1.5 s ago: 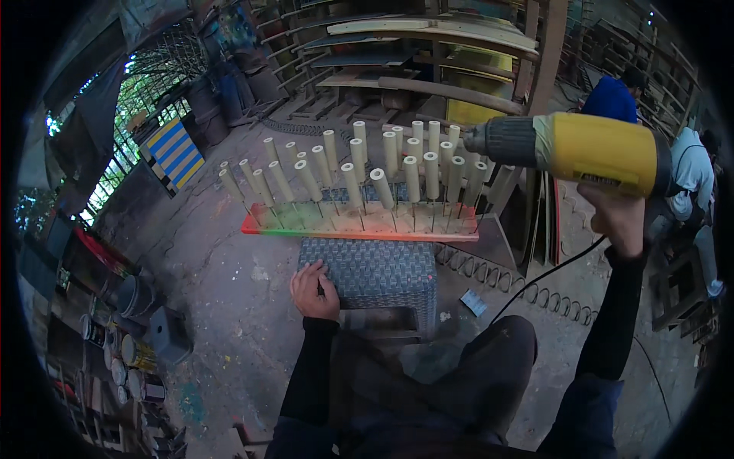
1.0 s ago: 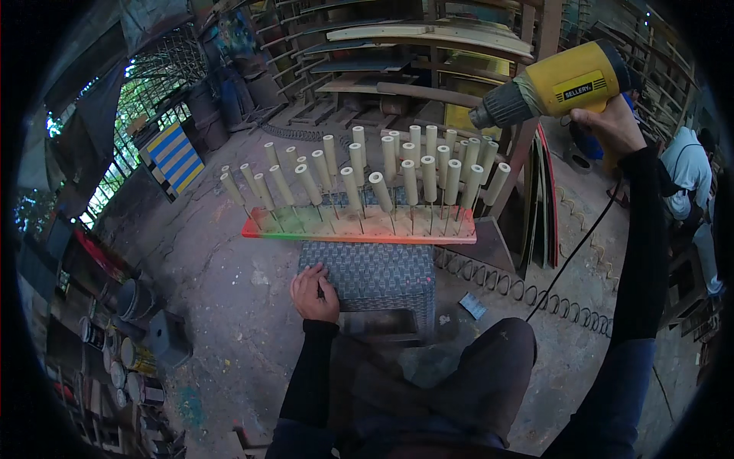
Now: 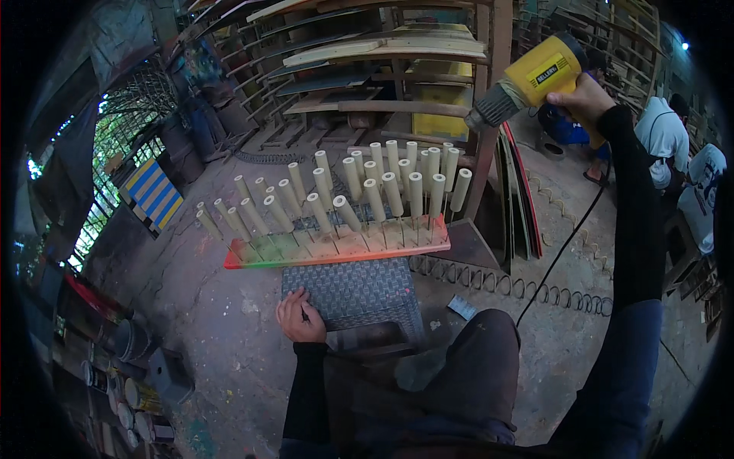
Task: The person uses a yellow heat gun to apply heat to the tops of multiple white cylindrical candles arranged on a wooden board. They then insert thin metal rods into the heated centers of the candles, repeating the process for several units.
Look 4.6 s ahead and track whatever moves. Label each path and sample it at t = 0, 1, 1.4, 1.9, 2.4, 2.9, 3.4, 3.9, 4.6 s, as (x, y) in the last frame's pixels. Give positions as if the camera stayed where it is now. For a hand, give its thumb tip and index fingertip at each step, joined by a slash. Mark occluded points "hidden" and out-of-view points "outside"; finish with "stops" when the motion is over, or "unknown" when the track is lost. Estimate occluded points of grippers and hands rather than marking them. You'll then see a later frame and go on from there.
yellow heat gun: (536, 78) (548, 161) (557, 180) (586, 207) (554, 275) (560, 272) (553, 273) (553, 276) (554, 282)
left hand: (305, 304)/(306, 295) (304, 304)/(307, 296) (304, 305)/(305, 296) (306, 301)/(306, 296) (439, 130)/(432, 125) (430, 148)/(423, 144) (430, 147)/(431, 142) (441, 138)/(441, 136) (449, 178)/(444, 165)
right hand: (549, 96)/(550, 91) (552, 177)/(554, 176) (560, 200)/(562, 198) (588, 237)/(595, 219) (545, 301)/(559, 284) (547, 296)/(560, 282) (543, 296)/(557, 278) (544, 299)/(556, 283) (545, 306)/(558, 288)

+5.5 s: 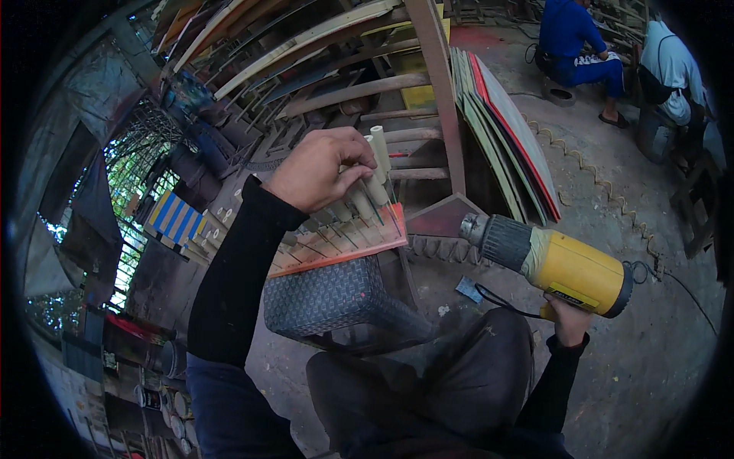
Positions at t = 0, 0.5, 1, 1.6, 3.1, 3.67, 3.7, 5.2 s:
yellow heat gun: (557, 265) (554, 266) (532, 279) (553, 280) (403, 321) (489, 312) (499, 308) (598, 244)
wooden board with white cylinders on rods: (312, 249) (312, 249) (312, 249) (312, 249) (312, 249) (312, 249) (312, 249) (305, 290)
left hand: (360, 174)/(368, 166) (369, 171)/(378, 153) (269, 191)/(273, 182) (408, 245)/(402, 235) (391, 271)/(390, 264) (412, 234)/(419, 225) (413, 234)/(421, 222) (371, 336)/(381, 327)
right hand: (546, 295)/(560, 276) (544, 295)/(556, 277) (525, 310)/(537, 290) (533, 317)/(552, 296) (424, 340)/(439, 308) (504, 339)/(531, 311) (508, 337)/(535, 310) (585, 273)/(606, 246)

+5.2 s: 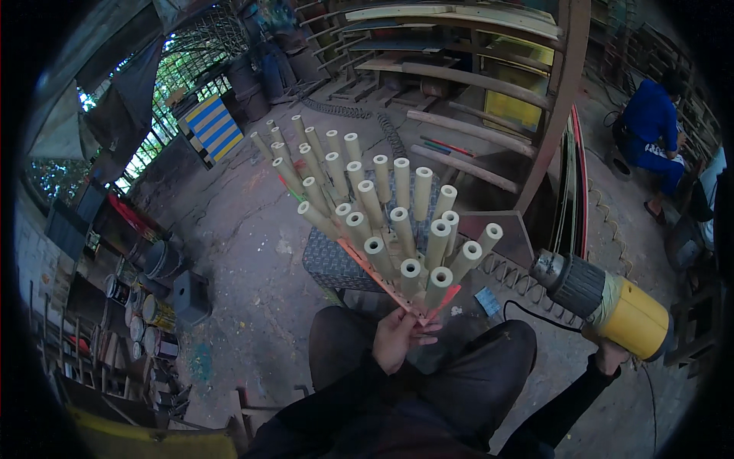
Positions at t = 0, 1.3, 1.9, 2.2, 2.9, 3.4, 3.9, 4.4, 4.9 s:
yellow heat gun: (615, 308) (591, 258) (577, 259) (575, 255) (582, 237) (538, 260) (517, 293) (506, 311) (507, 313)
wooden board with white cylinders on rods: (358, 241) (363, 227) (370, 219) (370, 220) (375, 228) (361, 226) (348, 231) stops
left hand: (415, 311)/(422, 305) (382, 338)/(378, 312) (334, 330)/(341, 301) (309, 318)/(319, 291) (284, 279)/(287, 260) (277, 280)/(281, 271) (271, 289)/(263, 279) (309, 291)/(303, 284) (303, 293)/(301, 294)
right hand: (596, 328)/(620, 313) (582, 285)/(589, 266) (565, 288)/(568, 273) (563, 287)/(566, 271) (569, 266)/(577, 257) (526, 294)/(537, 280) (505, 326)/(524, 305) (494, 327)/(513, 306) (492, 329)/(510, 311)

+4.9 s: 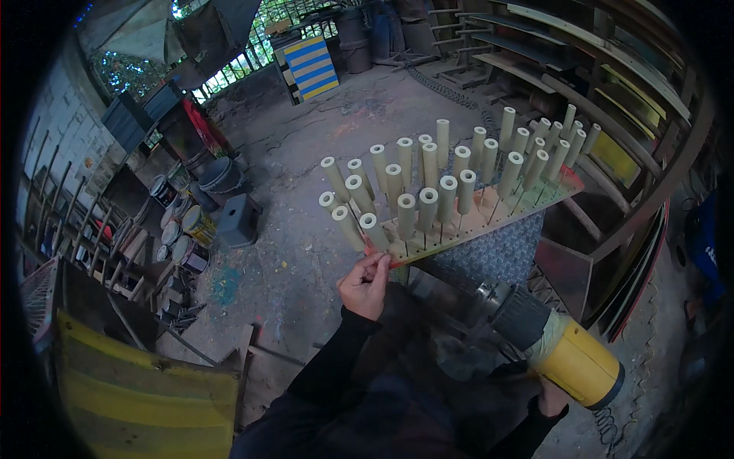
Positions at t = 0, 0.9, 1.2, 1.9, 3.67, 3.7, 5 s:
yellow heat gun: (561, 350) (548, 354) (551, 345) (615, 303) (683, 181) (683, 186) (679, 253)
left hand: (383, 261)/(379, 261) (382, 261)/(374, 255) (380, 259)/(377, 247) (385, 256)/(383, 254) (398, 299)/(398, 287) (418, 302)/(420, 288) (457, 226)/(459, 220)
right hand: (542, 361)/(564, 349) (535, 362)/(554, 350) (533, 362)/(552, 351) (613, 345)/(626, 337) (695, 241)/(703, 208) (693, 246)/(701, 213) (675, 298)/(687, 282)

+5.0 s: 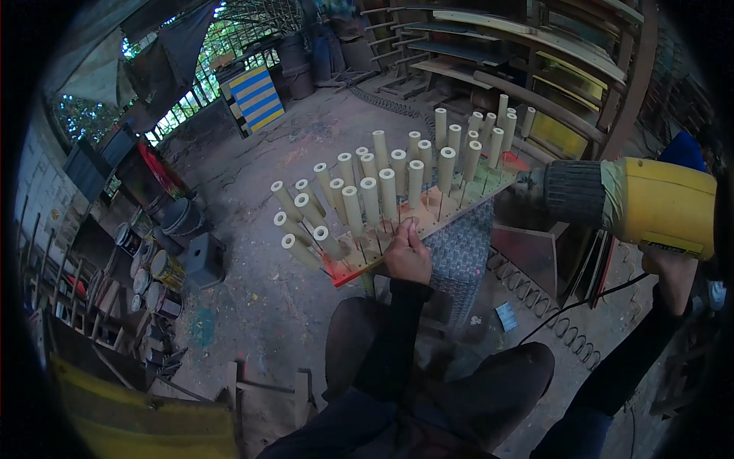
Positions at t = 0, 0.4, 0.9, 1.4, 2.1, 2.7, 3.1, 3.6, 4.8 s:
yellow heat gun: (637, 202) (646, 201) (642, 232) (617, 275) (619, 270) (630, 236) (633, 234) (639, 250) (626, 242)
left hand: (411, 227)/(413, 221) (414, 230)/(414, 222) (397, 258)/(388, 246) (373, 266)/(361, 253) (364, 262)/(364, 259) (332, 287)/(310, 278) (330, 277)/(318, 258) (317, 259)/(312, 244) (310, 231)/(311, 219)
right hand: (642, 244)/(651, 225) (647, 248)/(660, 227) (653, 270)/(669, 254) (640, 296)/(656, 283) (616, 296)/(635, 283) (622, 267)/(635, 258) (625, 260)/(634, 253) (630, 272)/(637, 268) (618, 269)/(626, 260)

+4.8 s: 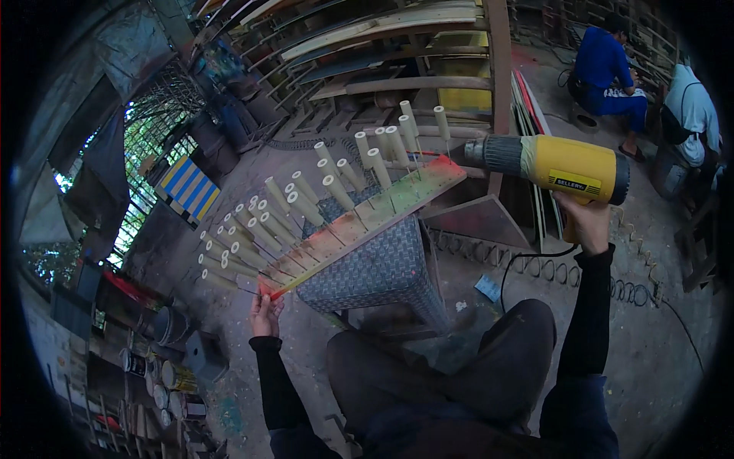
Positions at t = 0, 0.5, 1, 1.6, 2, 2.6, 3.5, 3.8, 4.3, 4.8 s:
yellow heat gun: (554, 164) (542, 189) (519, 217) (510, 233) (518, 216) (545, 144) (551, 160) (556, 167) (566, 172) (547, 104)
left hand: (265, 296)/(263, 285) (270, 295)/(265, 287) (349, 278)/(341, 265) (379, 241)/(361, 224) (381, 246)/(362, 226) (379, 244)/(364, 229) (393, 203)/(390, 201) (389, 206)/(385, 208) (420, 191)/(415, 188) (421, 193)/(417, 194)
right hand: (558, 195)/(565, 181) (546, 222)/(555, 203) (524, 252)/(534, 229) (512, 274)/(527, 237) (526, 257)/(543, 226) (560, 180)/(569, 152) (561, 197)/(573, 166) (566, 204)/(578, 174) (575, 209)/(585, 182) (564, 134)/(570, 119)

